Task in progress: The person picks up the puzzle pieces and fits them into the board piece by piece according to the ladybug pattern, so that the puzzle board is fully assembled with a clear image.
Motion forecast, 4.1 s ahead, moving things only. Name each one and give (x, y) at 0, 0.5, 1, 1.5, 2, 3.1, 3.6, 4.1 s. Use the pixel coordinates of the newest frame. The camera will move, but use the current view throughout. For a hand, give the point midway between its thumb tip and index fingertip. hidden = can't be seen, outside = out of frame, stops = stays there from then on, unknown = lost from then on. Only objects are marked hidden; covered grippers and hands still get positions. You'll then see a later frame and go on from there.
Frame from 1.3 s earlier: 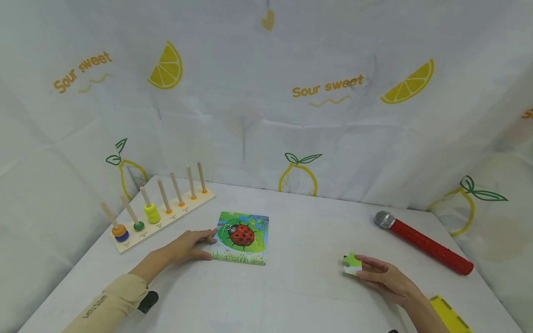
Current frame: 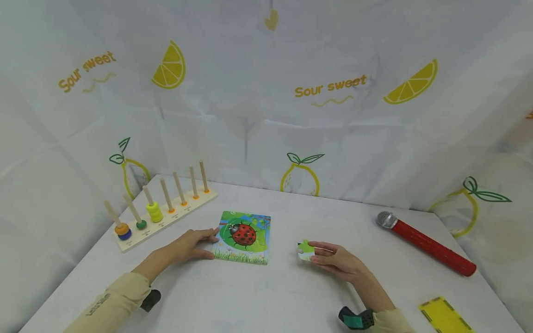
green and white puzzle piece: (306, 251) (283, 249) (267, 248) (260, 249) stops
right hand: (316, 251) (295, 250) (278, 249) (270, 251) stops

